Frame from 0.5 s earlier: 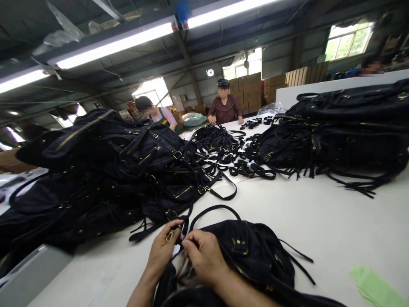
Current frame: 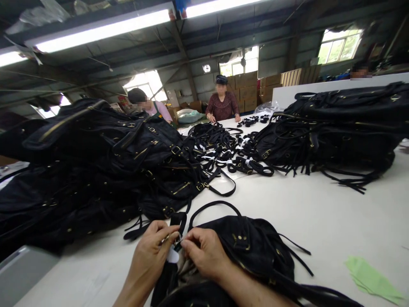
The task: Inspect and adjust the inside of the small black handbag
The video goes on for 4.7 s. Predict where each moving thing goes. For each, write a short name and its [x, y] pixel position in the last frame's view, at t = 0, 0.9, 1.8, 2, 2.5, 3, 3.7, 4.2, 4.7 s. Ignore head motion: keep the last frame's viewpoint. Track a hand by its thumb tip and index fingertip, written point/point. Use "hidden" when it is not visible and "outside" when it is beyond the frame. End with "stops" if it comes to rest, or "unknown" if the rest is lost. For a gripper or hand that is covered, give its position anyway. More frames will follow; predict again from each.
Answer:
small black handbag: [233, 266] [229, 265] [216, 269] [211, 272] [203, 276] [194, 284] [188, 293] [188, 294] [190, 290]
folded black strap with white wrap: [171, 256] [170, 265] [157, 268] hidden hidden hidden hidden hidden hidden
left hand: [178, 233]/[180, 229] [180, 237]/[183, 235] [157, 232]/[162, 234] [167, 239]/[172, 242] [174, 245]/[185, 243] [170, 252]/[177, 253] [169, 260]/[172, 262] [172, 263]/[174, 263] [167, 269]/[170, 270]
right hand: [184, 243]/[182, 251] [186, 244]/[187, 254] [185, 240]/[182, 243] [184, 244]/[179, 237] [183, 240]/[185, 240] [179, 246]/[187, 243] [179, 254]/[189, 250] [179, 253]/[190, 251] [178, 260]/[186, 257]

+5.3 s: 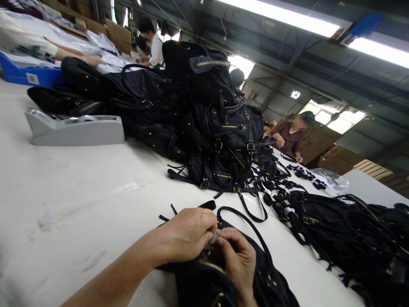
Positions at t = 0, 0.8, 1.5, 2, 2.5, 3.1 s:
small black handbag: [224, 275] [230, 272] [229, 266] [230, 267] [230, 272] [236, 271]
left hand: [209, 234]/[211, 240] [214, 233]/[216, 238] [215, 236]/[218, 241] [213, 235]/[217, 240] [213, 234]/[217, 241] [219, 229]/[217, 235]
right hand: [218, 238]/[219, 240] [223, 238]/[228, 237] [222, 238]/[227, 238] [223, 237]/[226, 242] [223, 237]/[228, 245] [230, 237]/[226, 235]

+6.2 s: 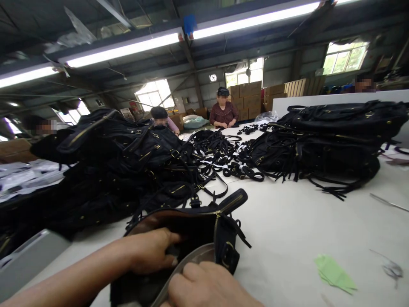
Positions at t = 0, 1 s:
left hand: [174, 256]/[188, 238] [154, 218]/[160, 212]
right hand: outside/[168, 306] [211, 233]/[203, 242]

